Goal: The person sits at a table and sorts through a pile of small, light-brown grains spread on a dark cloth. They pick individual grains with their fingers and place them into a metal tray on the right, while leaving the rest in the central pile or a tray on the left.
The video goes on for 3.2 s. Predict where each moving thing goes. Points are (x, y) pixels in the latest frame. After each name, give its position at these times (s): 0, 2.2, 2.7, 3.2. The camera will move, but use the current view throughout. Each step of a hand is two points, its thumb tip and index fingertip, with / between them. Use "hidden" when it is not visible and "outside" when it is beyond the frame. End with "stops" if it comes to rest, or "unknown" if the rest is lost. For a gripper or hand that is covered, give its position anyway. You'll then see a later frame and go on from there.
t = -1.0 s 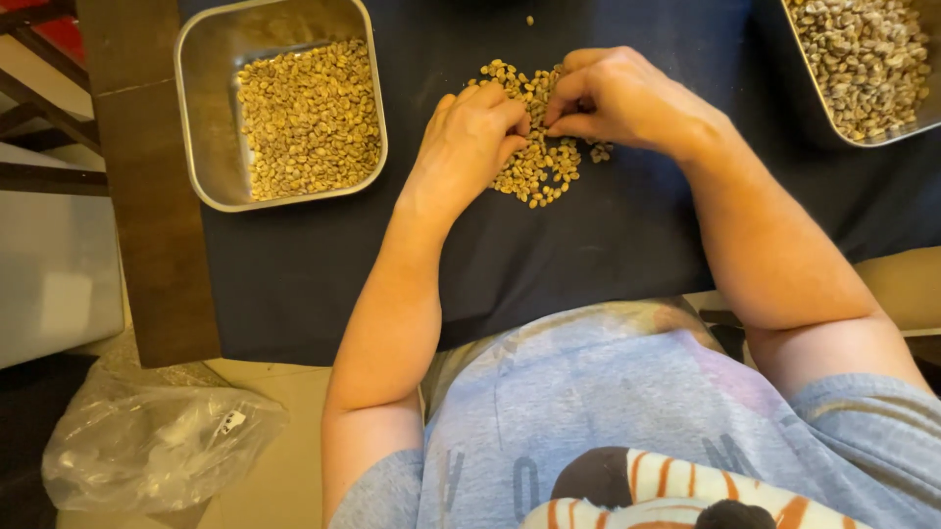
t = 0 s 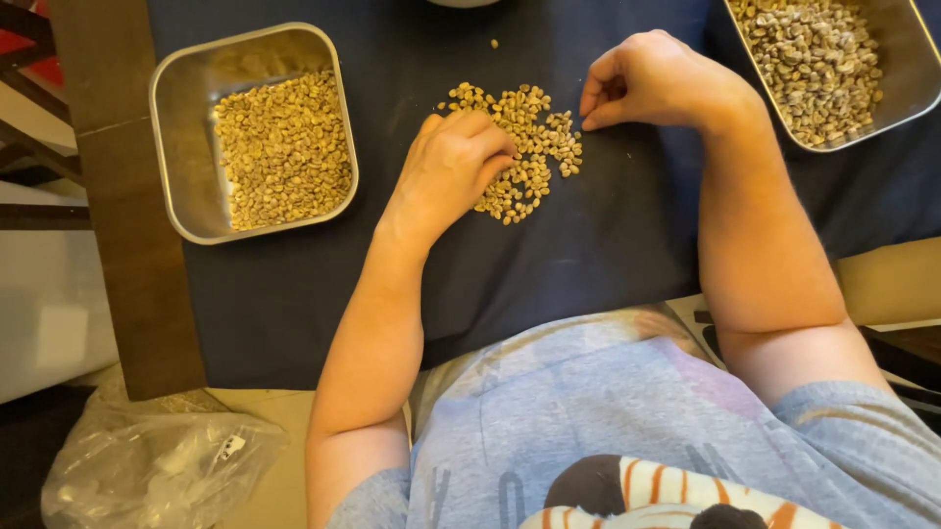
left hand: (509, 158)/(505, 154) (470, 126)/(474, 109) (483, 129)/(488, 115) (484, 147)/(518, 140)
right hand: (590, 129)/(591, 117) (701, 23)/(694, 16) (683, 12)/(669, 24) (648, 46)/(651, 38)

